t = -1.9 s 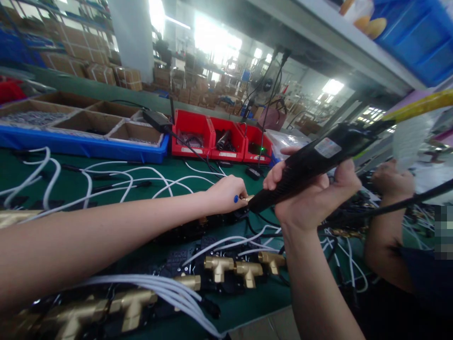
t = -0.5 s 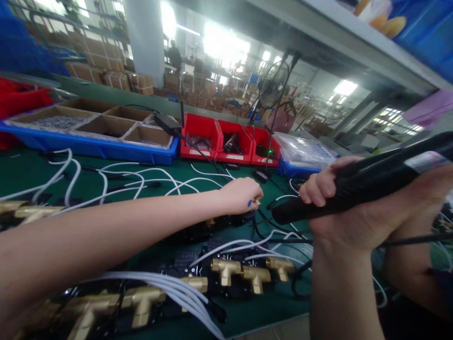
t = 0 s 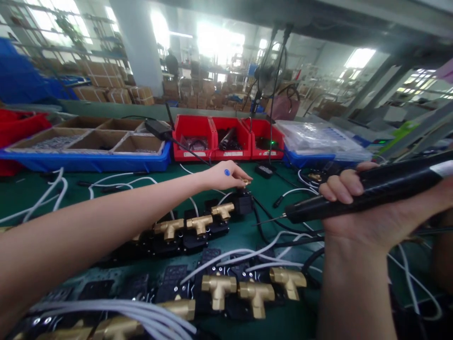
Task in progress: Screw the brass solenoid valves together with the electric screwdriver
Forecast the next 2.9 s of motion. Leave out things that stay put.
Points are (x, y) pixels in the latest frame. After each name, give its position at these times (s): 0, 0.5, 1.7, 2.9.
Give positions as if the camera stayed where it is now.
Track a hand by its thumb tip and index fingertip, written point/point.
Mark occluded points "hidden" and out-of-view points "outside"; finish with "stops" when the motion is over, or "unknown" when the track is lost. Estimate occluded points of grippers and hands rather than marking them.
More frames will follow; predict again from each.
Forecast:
black electric screwdriver: (375, 187) (387, 193) (268, 175) (277, 166)
brass solenoid valve with black body: (244, 194) (249, 206) (234, 215) (236, 216)
left hand: (244, 186)/(250, 181) (255, 208)/(265, 204) (221, 213)/(232, 219) (226, 214)/(231, 222)
right hand: outside/(343, 158) outside/(383, 182) unknown

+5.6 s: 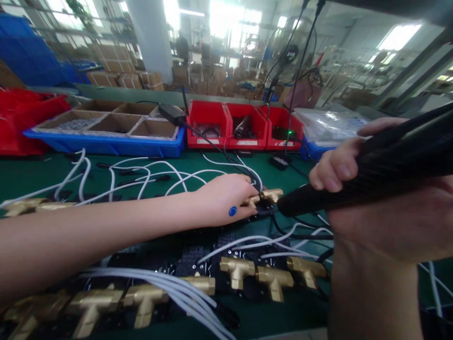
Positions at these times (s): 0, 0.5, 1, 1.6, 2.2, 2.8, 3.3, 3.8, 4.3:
black electric screwdriver: hidden (352, 154) (334, 160) (323, 159) (327, 155) (324, 149) (315, 151) hidden hidden
left hand: (253, 211)/(251, 208) (245, 204)/(257, 207) (243, 205)/(252, 208) (242, 204)/(255, 207) (243, 206)/(253, 207) stops

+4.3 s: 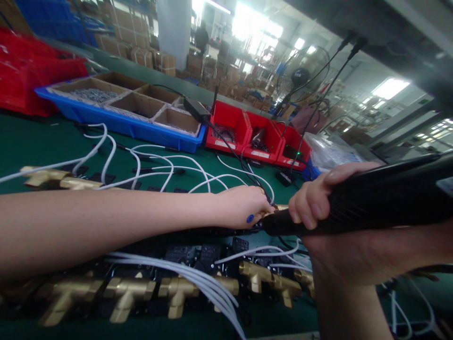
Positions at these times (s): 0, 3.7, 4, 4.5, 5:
black electric screwdriver: hidden (345, 190) (342, 192) (339, 192) (334, 194)

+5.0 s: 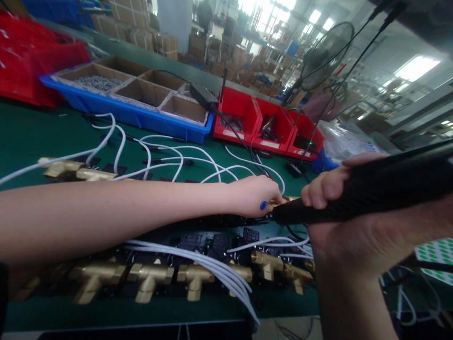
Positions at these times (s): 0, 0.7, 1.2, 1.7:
black electric screwdriver: (368, 187) (388, 192) (385, 187) (382, 189)

